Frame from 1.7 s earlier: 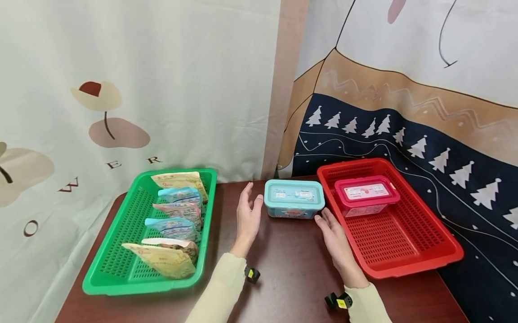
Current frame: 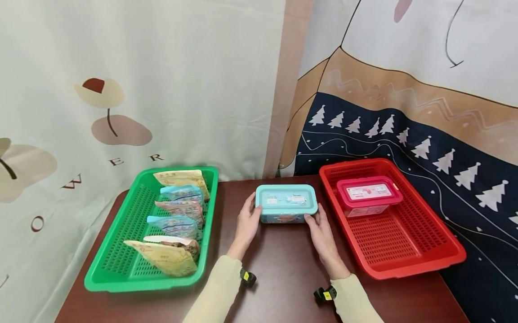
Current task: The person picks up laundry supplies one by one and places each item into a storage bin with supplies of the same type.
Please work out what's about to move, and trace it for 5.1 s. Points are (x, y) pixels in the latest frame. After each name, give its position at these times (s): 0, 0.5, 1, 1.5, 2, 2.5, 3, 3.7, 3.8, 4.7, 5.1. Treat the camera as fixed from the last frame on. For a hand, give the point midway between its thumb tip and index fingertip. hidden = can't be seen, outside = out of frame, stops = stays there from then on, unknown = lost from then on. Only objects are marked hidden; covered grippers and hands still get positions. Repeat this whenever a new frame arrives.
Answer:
light blue plastic box with lid: (287, 203) (286, 202) (286, 202) (285, 206) (291, 206) (301, 202) (319, 199) (354, 198) (363, 200) (404, 214) (407, 220)
right hand: (307, 208) (308, 197) (307, 197) (305, 200) (313, 200) (326, 195) (353, 190) (390, 190) (398, 191) (429, 202) (431, 209)

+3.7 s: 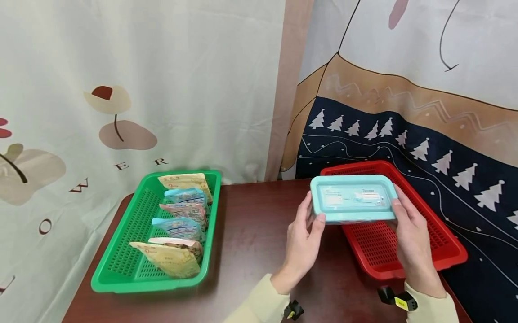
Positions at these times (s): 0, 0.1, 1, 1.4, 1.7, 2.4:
light blue plastic box with lid: (354, 198) (363, 200) (404, 214) (407, 220) (402, 224) (397, 228)
left hand: (311, 202) (321, 205) (373, 221) (379, 226) (377, 230) (382, 233)
right hand: (389, 190) (397, 191) (429, 202) (430, 209) (423, 212) (419, 216)

